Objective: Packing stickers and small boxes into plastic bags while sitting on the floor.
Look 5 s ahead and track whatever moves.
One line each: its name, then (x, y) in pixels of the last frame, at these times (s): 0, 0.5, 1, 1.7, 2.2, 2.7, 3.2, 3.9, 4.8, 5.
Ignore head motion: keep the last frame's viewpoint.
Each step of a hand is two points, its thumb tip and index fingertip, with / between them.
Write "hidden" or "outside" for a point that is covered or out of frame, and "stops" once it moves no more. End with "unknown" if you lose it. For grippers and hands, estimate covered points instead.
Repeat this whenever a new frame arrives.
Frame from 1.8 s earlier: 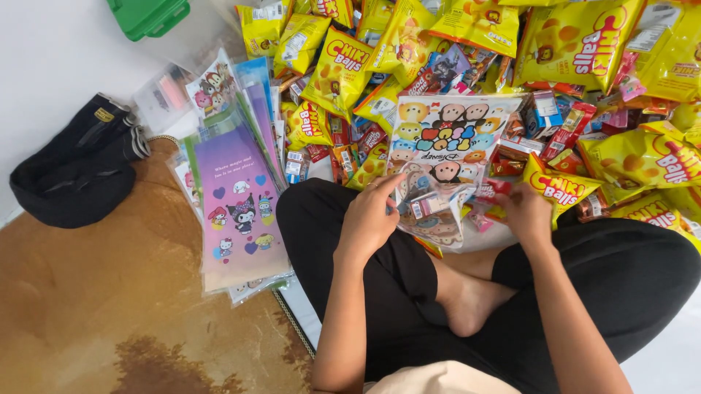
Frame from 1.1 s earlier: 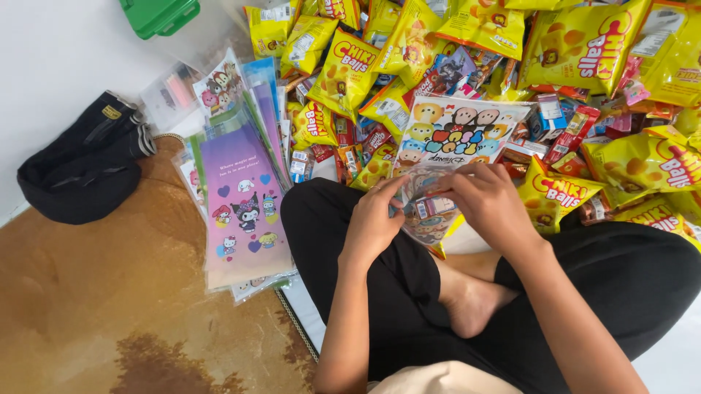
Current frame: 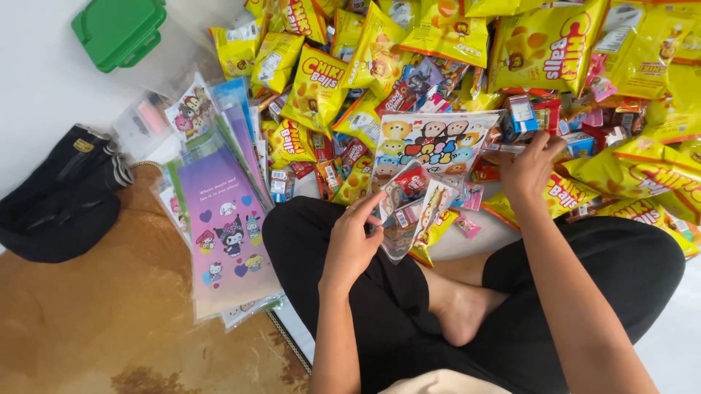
orange and yellow wafer bar: hidden (499, 163) (487, 184) (404, 198) (413, 198) (422, 199) (426, 196) (427, 198) hidden hidden
left hand: (377, 231)/(384, 190) (379, 230)/(384, 192) (380, 233)/(386, 193) (380, 234)/(387, 192) (383, 231)/(388, 191) (385, 234)/(393, 194) stops
right hand: (506, 158)/(536, 138) (514, 172)/(525, 164) (510, 180)/(513, 188) (410, 200)/(404, 211) (418, 218)/(405, 202) (488, 211)/(484, 205) (494, 218)/(492, 209) (481, 227)/(478, 217) (476, 201)/(478, 193) (484, 185)/(479, 173)

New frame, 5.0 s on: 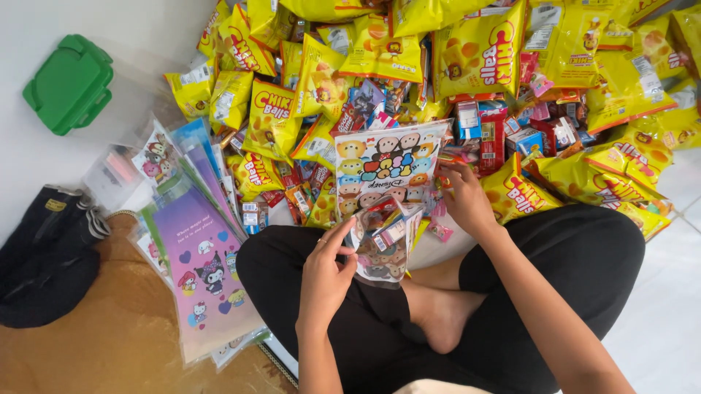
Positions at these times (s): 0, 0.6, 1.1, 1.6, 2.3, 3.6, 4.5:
Disney Tsum Tsum plastic bag: (386, 197) (377, 203) (370, 206) (370, 206) (374, 197) (380, 198) (379, 192)
small brown and orange snack packet: (453, 162) (452, 137) (375, 254) (376, 236) hidden (377, 245) (372, 242)
left hand: (352, 256)/(355, 217) (350, 257)/(354, 218) (347, 258)/(347, 216) (344, 259)/(346, 221) (349, 259)/(351, 219) (340, 246)/(341, 213) (339, 243)/(338, 211)
right hand: (449, 189)/(443, 177) (462, 128)/(457, 136) (393, 265)/(385, 246) (398, 233)/(381, 232) (368, 256)/(373, 261) (431, 176)/(423, 152) (424, 157)/(428, 155)

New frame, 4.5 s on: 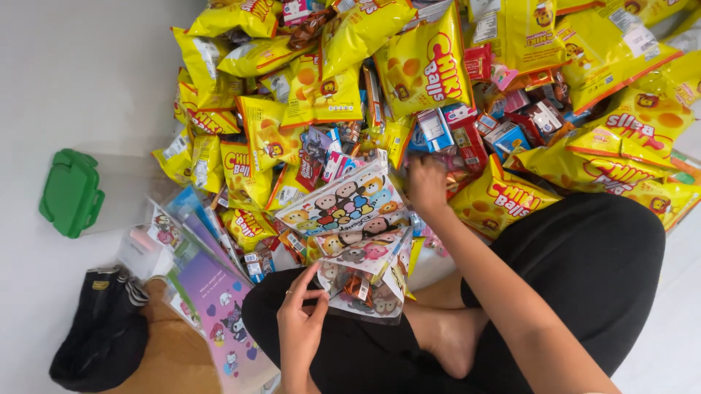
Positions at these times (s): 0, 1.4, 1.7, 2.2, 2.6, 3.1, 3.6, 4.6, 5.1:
Disney Tsum Tsum plastic bag: (356, 233) (335, 261) (340, 258) (347, 252) (327, 233) (338, 259) (343, 253) (349, 250) (302, 322)
yellow Chiki Balls snack bag: (502, 200) (502, 200) (494, 202) (455, 177) (353, 277) (350, 316) (362, 295) (370, 294) (313, 331)
small brown and orange snack packet: (357, 288) (354, 300) (360, 300) (353, 303) hidden hidden hidden hidden hidden
left hand: (324, 295)/(318, 263) (325, 309)/(318, 275) (327, 307)/(322, 275) (330, 305)/(325, 273) (326, 306)/(319, 272) (323, 309)/(321, 283) (323, 300)/(310, 293) (327, 311)/(327, 309) (223, 370)/(189, 380)
right hand: (407, 173)/(411, 170) (429, 234)/(419, 212) (496, 212)/(521, 172) (465, 177)/(477, 155) (380, 284)/(379, 238) (374, 316)/(347, 304) (419, 283)/(386, 251) (412, 260)/(409, 262) (409, 264)/(411, 258)

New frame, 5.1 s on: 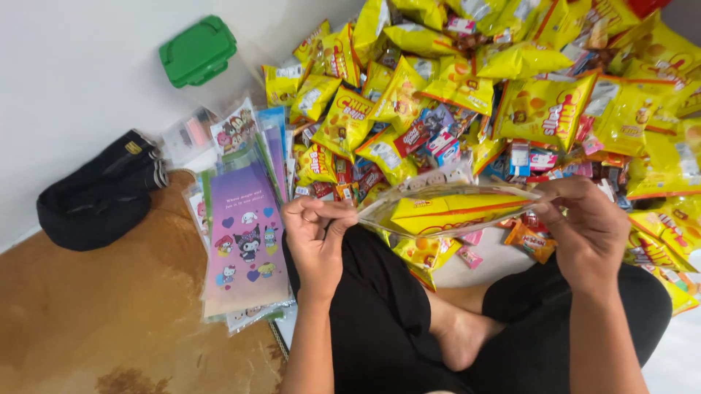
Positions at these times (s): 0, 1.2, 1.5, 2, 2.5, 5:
Disney Tsum Tsum plastic bag: (444, 202) outside outside outside outside hidden
left hand: (351, 214)/(323, 207) (422, 153)/(401, 108) (397, 169)/(382, 134) (406, 185)/(398, 161) (399, 215)/(386, 185) (290, 176)/(279, 173)
right hand: (537, 201)/(542, 197) outside outside outside (700, 229)/outside unknown

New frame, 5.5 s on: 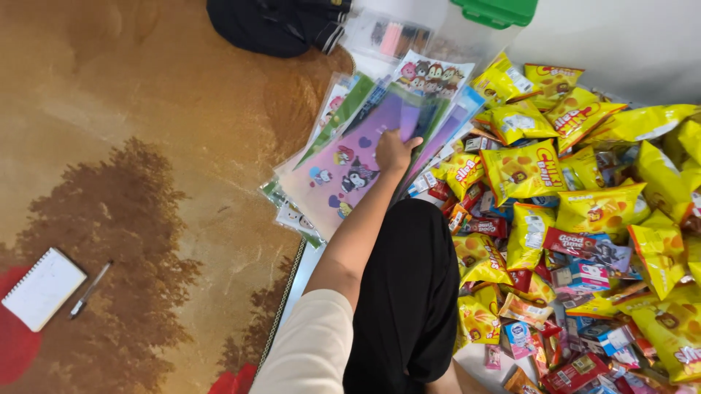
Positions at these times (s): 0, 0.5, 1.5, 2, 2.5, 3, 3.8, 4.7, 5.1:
pink and purple Sanrio plastic bag: (353, 170) (646, 207) (513, 350) (535, 361) (527, 360) (514, 359) (504, 347) (526, 293) (532, 300)
left hand: (424, 142)/(409, 136) (575, 285)/(574, 295) (478, 333)/(481, 317) (548, 368)/(562, 358) (526, 361)/(526, 363) (492, 362)/(489, 371) (458, 372)/(471, 379) (469, 326)/(499, 314) (476, 352)/(501, 313)

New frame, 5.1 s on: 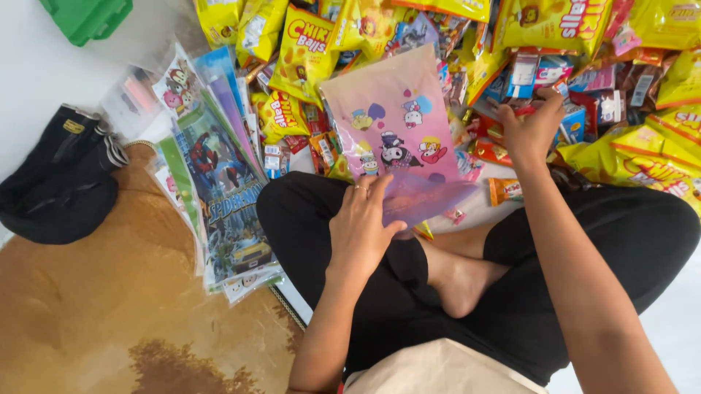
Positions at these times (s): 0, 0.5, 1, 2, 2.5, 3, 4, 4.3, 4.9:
pink and purple Sanrio plastic bag: (396, 142) (390, 139) (380, 137) (377, 136) (374, 135) stops
small blue milk carton: (522, 77) (523, 123) (406, 191) (404, 193) (401, 190) (398, 190) (404, 190) (404, 191) hidden
red wafer packet: (529, 136) (529, 136) (529, 136) (525, 127) (493, 176) (400, 175) hidden hidden hidden
orange and red wafer bar: hidden hidden (478, 158) (478, 158) (478, 158) (478, 158) (497, 151) (474, 182) (380, 191)
left hand: (402, 229)/(389, 179) (401, 226)/(388, 175) (381, 200)/(388, 174) (382, 205)/(384, 172) (377, 207)/(383, 168) (381, 204)/(383, 165) (381, 203)/(380, 163) (382, 203)/(381, 162) (374, 200)/(381, 161)
right hand: (503, 112)/(538, 94) (519, 146)/(522, 127) (432, 189)/(421, 171) (512, 154)/(531, 134) (495, 188)/(497, 167) (403, 183)/(400, 162) (502, 164)/(518, 156) (493, 185)/(499, 184) (393, 185)/(392, 184)

